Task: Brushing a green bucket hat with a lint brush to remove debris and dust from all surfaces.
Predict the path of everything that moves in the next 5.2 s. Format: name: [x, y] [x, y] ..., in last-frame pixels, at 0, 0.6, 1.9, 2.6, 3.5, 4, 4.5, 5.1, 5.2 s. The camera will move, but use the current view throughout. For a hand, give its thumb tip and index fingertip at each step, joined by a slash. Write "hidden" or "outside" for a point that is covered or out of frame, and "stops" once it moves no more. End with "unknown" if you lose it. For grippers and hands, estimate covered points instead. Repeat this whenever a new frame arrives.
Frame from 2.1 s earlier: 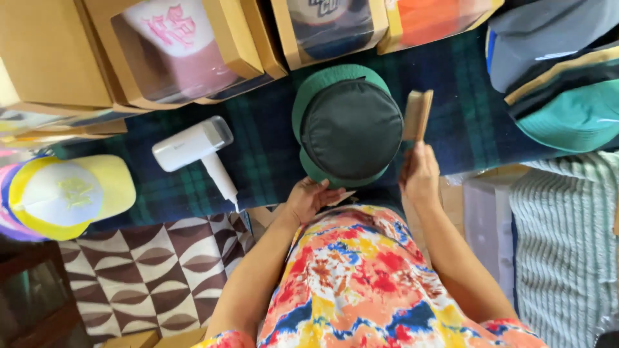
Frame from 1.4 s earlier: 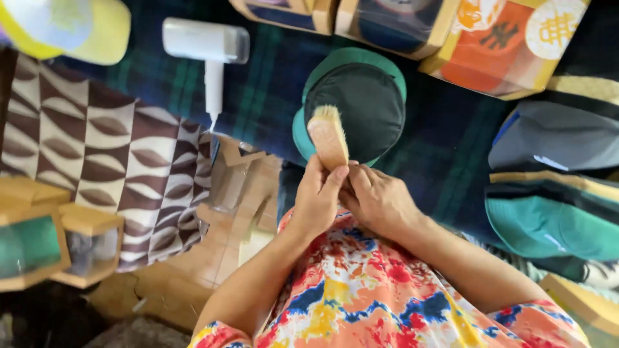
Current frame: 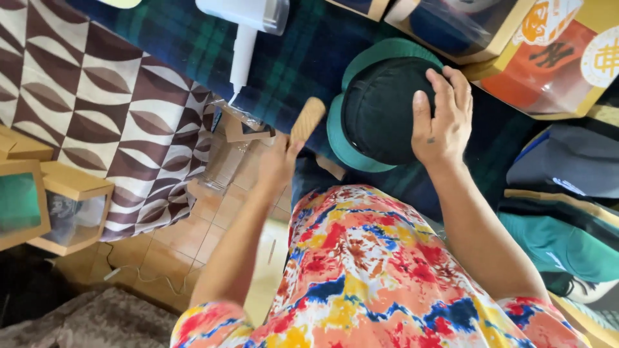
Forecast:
wooden lint brush: [305, 126] [345, 172] [345, 174] [320, 109] [369, 55] [417, 41] [381, 54] [409, 61] [419, 57]
left hand: [300, 143]/[294, 150] [323, 162]/[321, 158] [311, 162]/[314, 164] [309, 124]/[311, 121] [346, 63]/[351, 51] [390, 45]/[390, 41] [349, 69]/[356, 46] [377, 61]/[378, 51] [385, 64]/[384, 61]
right hand: [419, 93]/[429, 73] [422, 92]/[433, 72] [423, 94]/[432, 74] [416, 94]/[430, 74] [366, 126]/[372, 106] [370, 123]/[374, 105] [368, 116]/[386, 84] [373, 118]/[391, 95] [374, 118]/[391, 97]

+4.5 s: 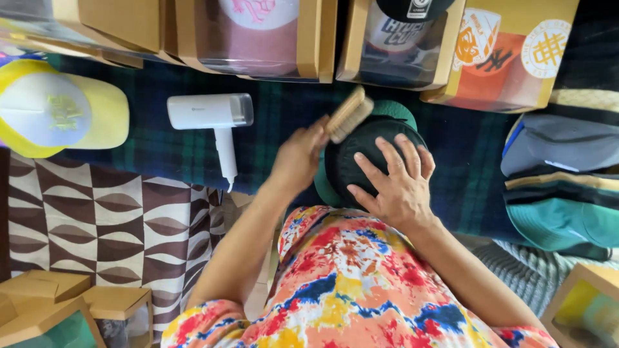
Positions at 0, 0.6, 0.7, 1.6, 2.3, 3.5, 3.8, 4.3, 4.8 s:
wooden lint brush: [346, 117] [372, 124] [380, 115] [319, 141] [315, 175] [319, 202] [345, 209] [336, 207] [431, 208]
left hand: [323, 138]/[323, 117] [344, 135]/[342, 123] [352, 130]/[351, 126] [307, 157]/[313, 136] [320, 194]/[309, 173] [334, 223]/[330, 209] [304, 185]/[314, 179] [310, 174]/[324, 183] [327, 180]/[329, 180]
right hand: [352, 186]/[358, 156] [357, 184]/[366, 161] [359, 183]/[366, 162] [363, 180]/[368, 160] [361, 177]/[365, 158] [344, 229]/[344, 216] [363, 230]/[367, 225] [359, 227]/[369, 225] [436, 228]/[444, 230]

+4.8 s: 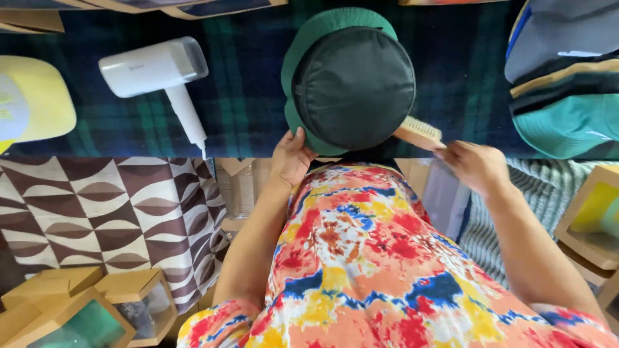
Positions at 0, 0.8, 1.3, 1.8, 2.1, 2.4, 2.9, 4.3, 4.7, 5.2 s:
wooden lint brush: [420, 135] [330, 154] [406, 148] [429, 106] [421, 94] [404, 89] [433, 58] [384, 36] [409, 68] [428, 79]
left hand: [301, 128]/[304, 128] [309, 145]/[313, 147] [315, 147]/[317, 146] [298, 140]/[303, 139] [300, 130]/[304, 131] [298, 125]/[299, 124] [391, 131]/[394, 110] [390, 131]/[396, 113] stops
right hand: [428, 156]/[437, 157] [365, 162]/[370, 160] [420, 158]/[432, 159] [429, 130]/[412, 153] [419, 131]/[415, 132] [417, 108]/[410, 111] [449, 93]/[439, 85] [420, 41]/[411, 54] [428, 93]/[418, 91] [437, 112]/[425, 106]

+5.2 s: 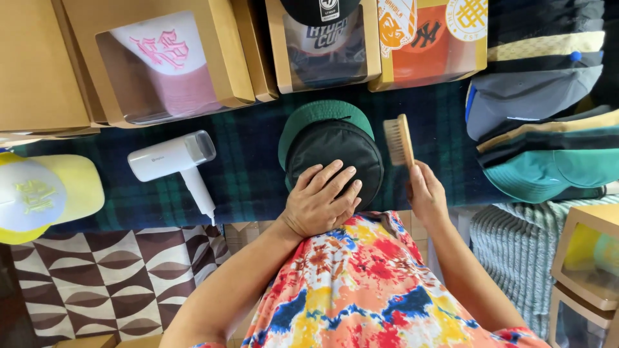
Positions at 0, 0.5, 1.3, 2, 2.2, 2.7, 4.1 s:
wooden lint brush: [400, 143] [368, 120] [353, 105] [328, 103] [331, 110] [282, 140] [273, 142]
left hand: [357, 200]/[362, 185] [358, 200]/[362, 186] [370, 148]/[342, 107] [309, 114]/[309, 111] [309, 118]/[313, 114] [268, 151]/[270, 139] [266, 171]/[262, 154]
right hand: [412, 170]/[402, 165] [390, 137]/[386, 142] [355, 159]/[365, 148] [329, 181]/[332, 172] stops

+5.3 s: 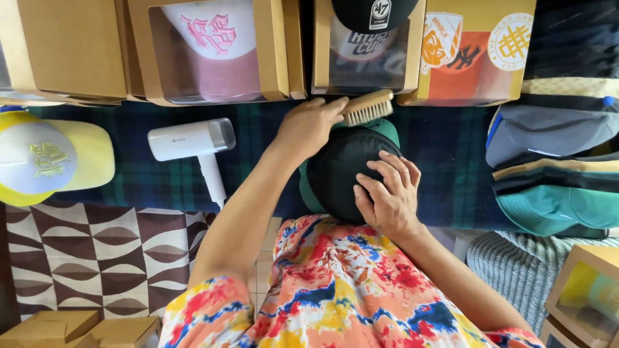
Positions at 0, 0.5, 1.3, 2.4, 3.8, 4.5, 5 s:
wooden lint brush: [363, 108] [317, 136] [293, 188] [322, 215] [334, 237] [365, 215] [447, 183]
left hand: [339, 117]/[339, 104] [300, 160]/[299, 144] [298, 210]/[285, 192] [280, 196]/[295, 189] [313, 192]/[317, 191] [309, 191]/[313, 193] [307, 192]/[309, 195]
right hand: [354, 186]/[357, 176] [354, 186]/[356, 177] [354, 183]/[357, 176] [343, 237]/[348, 229] [367, 245]/[370, 244] [387, 223]/[401, 223] [451, 205]/[464, 215]

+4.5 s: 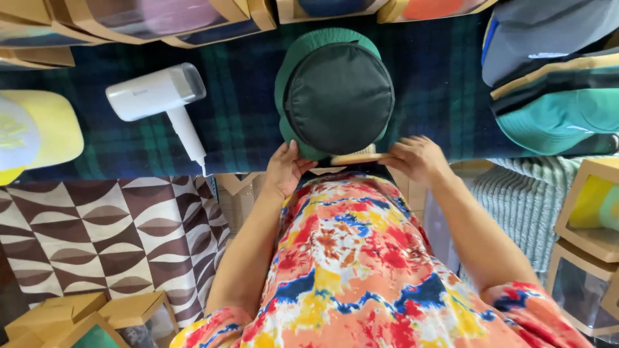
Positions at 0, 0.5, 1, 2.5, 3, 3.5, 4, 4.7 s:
wooden lint brush: [357, 157] [443, 113] [418, 127] [397, 113] [401, 66] [383, 56] [379, 62] [393, 108]
left hand: [296, 142]/[301, 143] [294, 143]/[298, 146] [350, 123]/[338, 91] [341, 123]/[341, 94] stops
right hand: [381, 161]/[396, 160] [450, 136]/[464, 145] [406, 154]/[390, 175] [411, 136]/[393, 158] [416, 87]/[414, 116] [422, 60]/[419, 94] [402, 64]/[409, 97] [409, 123]/[399, 148]

